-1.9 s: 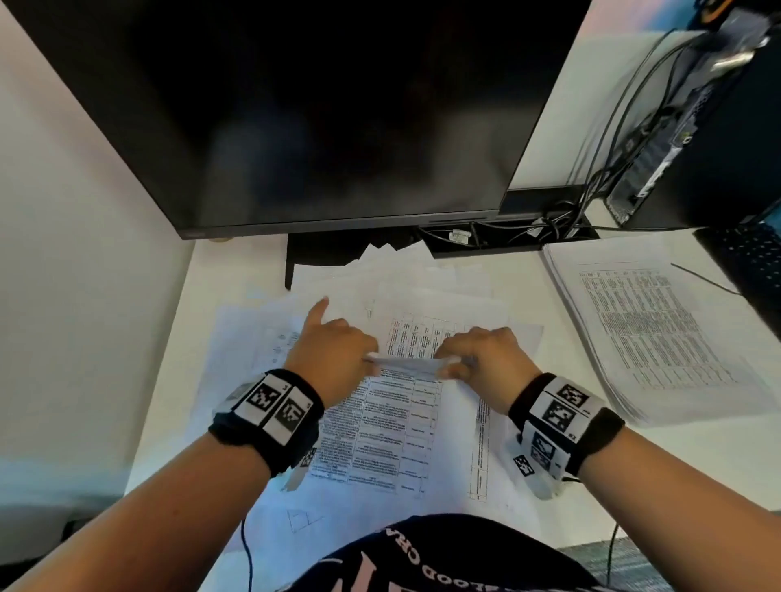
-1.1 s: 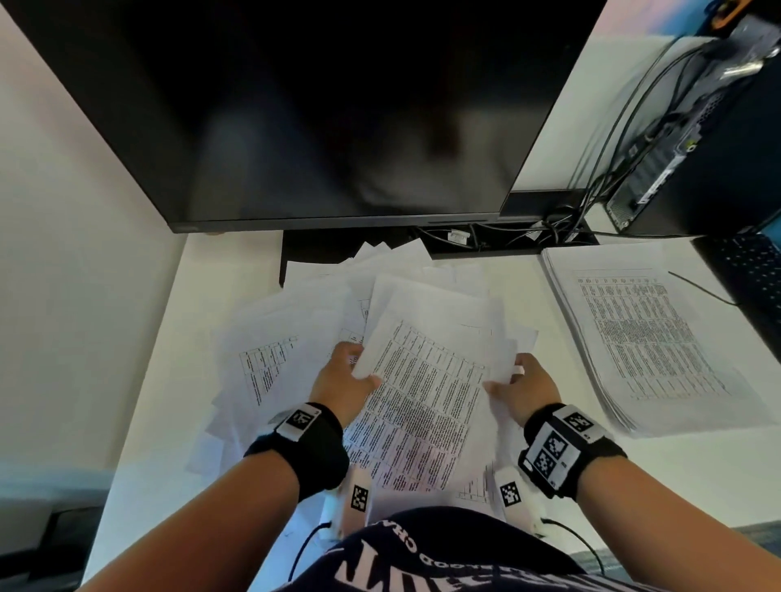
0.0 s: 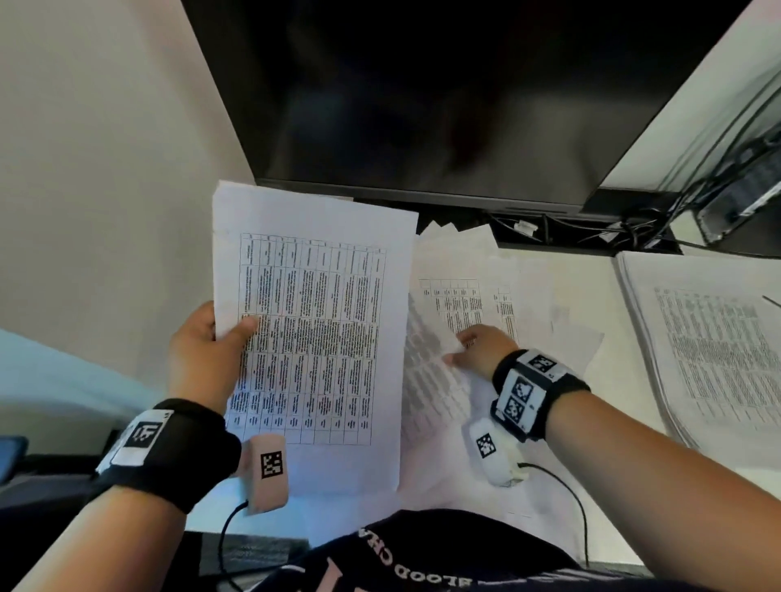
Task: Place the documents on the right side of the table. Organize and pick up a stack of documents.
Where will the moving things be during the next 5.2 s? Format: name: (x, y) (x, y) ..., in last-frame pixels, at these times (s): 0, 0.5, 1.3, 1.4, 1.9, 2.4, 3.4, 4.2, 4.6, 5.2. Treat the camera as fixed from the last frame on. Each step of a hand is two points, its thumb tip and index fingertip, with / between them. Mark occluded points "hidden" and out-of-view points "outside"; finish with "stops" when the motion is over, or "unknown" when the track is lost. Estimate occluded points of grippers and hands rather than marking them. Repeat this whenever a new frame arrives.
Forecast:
bundle of printed sheets: (311, 339) (321, 347) (397, 342) (408, 333) (479, 263) (509, 264) (562, 301) hidden hidden (709, 340)
left hand: (254, 314)/(248, 296) (268, 321)/(266, 308) (338, 319)/(336, 323) (344, 312)/(344, 315) (398, 260)/(395, 239) (421, 265)/(406, 232) (497, 288)/(494, 284) unknown
right hand: (443, 354)/(459, 337) (466, 359)/(477, 345) (502, 362)/(505, 361) (511, 357)/(509, 354) (563, 305)/(559, 279) (575, 295)/(598, 266) (646, 319)/(641, 306) unknown

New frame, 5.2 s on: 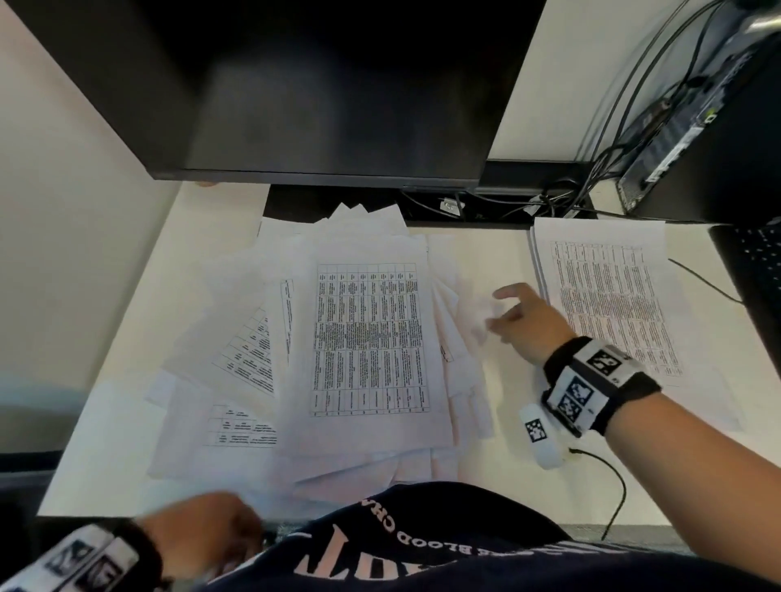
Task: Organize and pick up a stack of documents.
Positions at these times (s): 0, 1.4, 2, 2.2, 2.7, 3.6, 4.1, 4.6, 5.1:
bundle of printed sheets: (369, 338) (305, 326) (307, 333) (298, 348) (302, 347) (299, 334) (333, 325) (353, 314) (364, 273)

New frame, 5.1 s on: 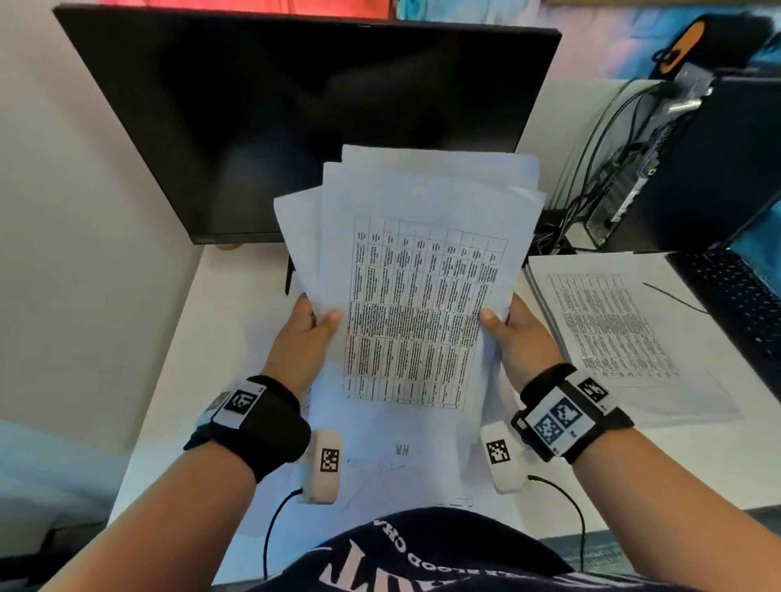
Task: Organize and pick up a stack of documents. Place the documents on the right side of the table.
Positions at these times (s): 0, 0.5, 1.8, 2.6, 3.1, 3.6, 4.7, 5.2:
bundle of printed sheets: (415, 308) (430, 232) (427, 232) (420, 251) (513, 312) hidden (608, 315) (608, 315)
bundle of printed sheets: hidden (396, 371) (396, 371) (396, 371) (396, 371) (396, 371) (396, 371) (372, 379)
left hand: (333, 308)/(333, 292) (329, 253)/(331, 229) (351, 249)/(350, 231) (364, 304)/(360, 279) (413, 354)/(422, 353) unknown
right hand: (483, 308)/(480, 288) (504, 254)/(532, 214) (485, 256)/(489, 235) (494, 299)/(488, 294) (572, 330)/(564, 328) unknown

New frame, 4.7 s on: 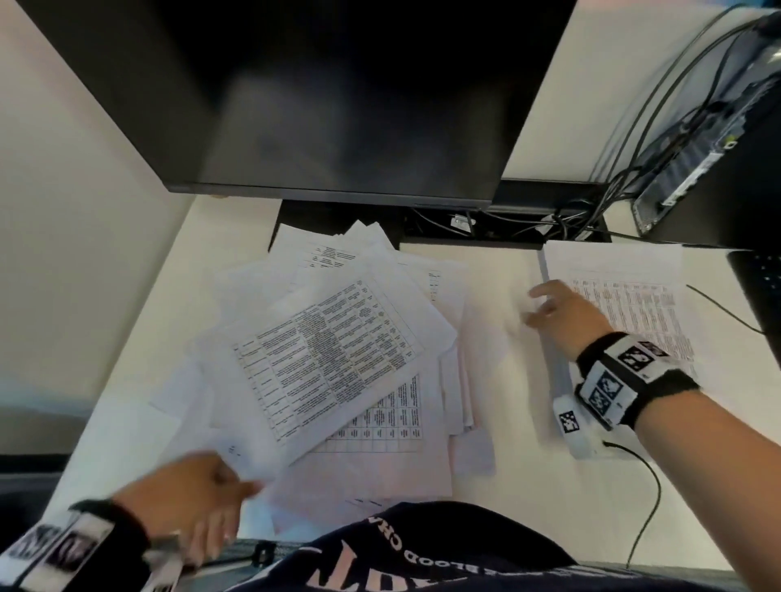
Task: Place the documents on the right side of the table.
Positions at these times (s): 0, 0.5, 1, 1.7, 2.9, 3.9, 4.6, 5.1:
bundle of printed sheets: (327, 354) (318, 365) (299, 350) (313, 324) (272, 319) (299, 241) (315, 350) (315, 325)

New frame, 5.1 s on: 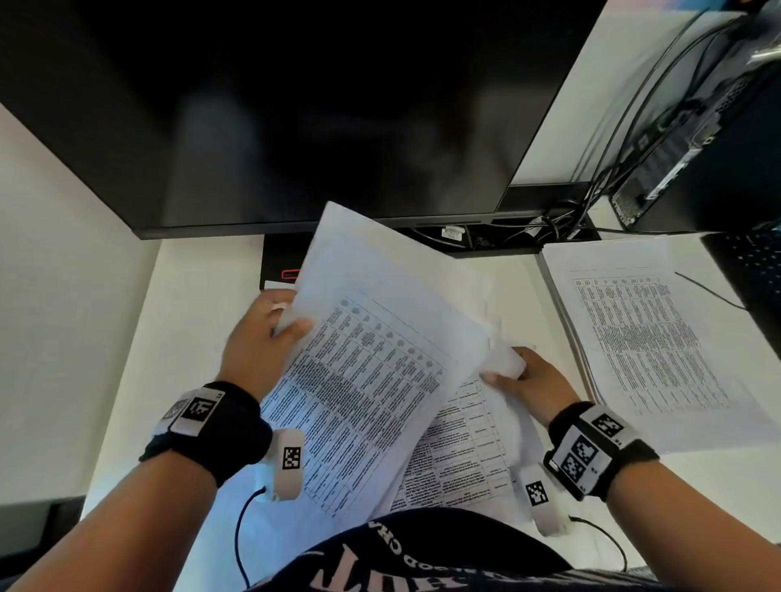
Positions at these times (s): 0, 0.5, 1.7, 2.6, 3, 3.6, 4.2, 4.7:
bundle of printed sheets: (360, 385) (348, 374) (399, 411) (364, 396) (336, 397) (340, 386) (377, 397) (382, 352)
left hand: (309, 320)/(303, 299) (272, 317)/(284, 309) (314, 394)/(335, 385) (293, 375)/(261, 366) (264, 378)/(257, 377) (271, 370)/(271, 359) (302, 378)/(293, 379) (310, 333)/(295, 318)
right hand: (484, 373)/(495, 359) (501, 376)/(505, 365) (481, 385)/(479, 377) (448, 377)/(449, 368) (521, 362)/(499, 355) (485, 348)/(465, 343) (442, 367)/(452, 367) (477, 346)/(467, 320)

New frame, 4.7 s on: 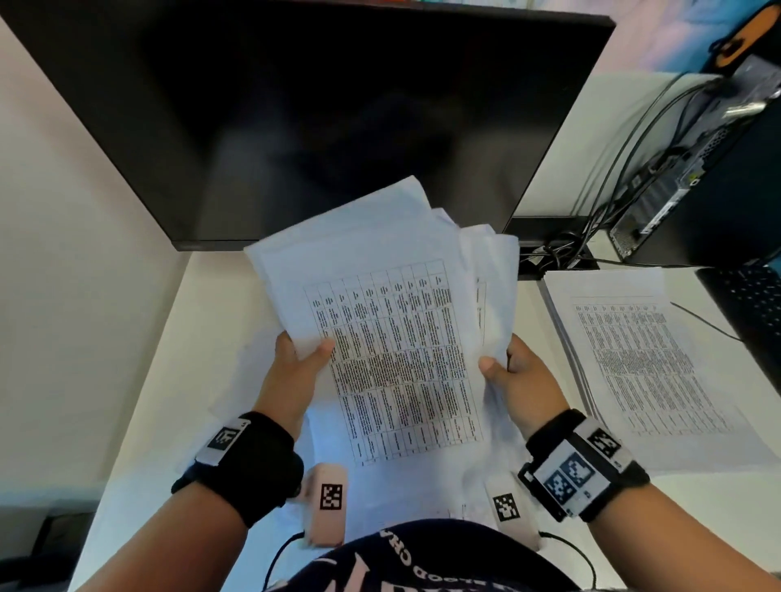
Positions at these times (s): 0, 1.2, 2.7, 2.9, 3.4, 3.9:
bundle of printed sheets: (393, 360) (429, 304) (456, 261) (439, 300) (439, 295) (434, 286)
left hand: (328, 338)/(314, 326) (343, 279)/(339, 256) (349, 267)/(342, 248) (359, 303)/(340, 277) (365, 295)/(336, 265) (362, 294)/(355, 270)
right hand: (481, 358)/(473, 333) (470, 292)/(489, 274) (544, 273)/(557, 247) (508, 309)/(517, 294) (502, 303)/(544, 268) (536, 241)/(545, 193)

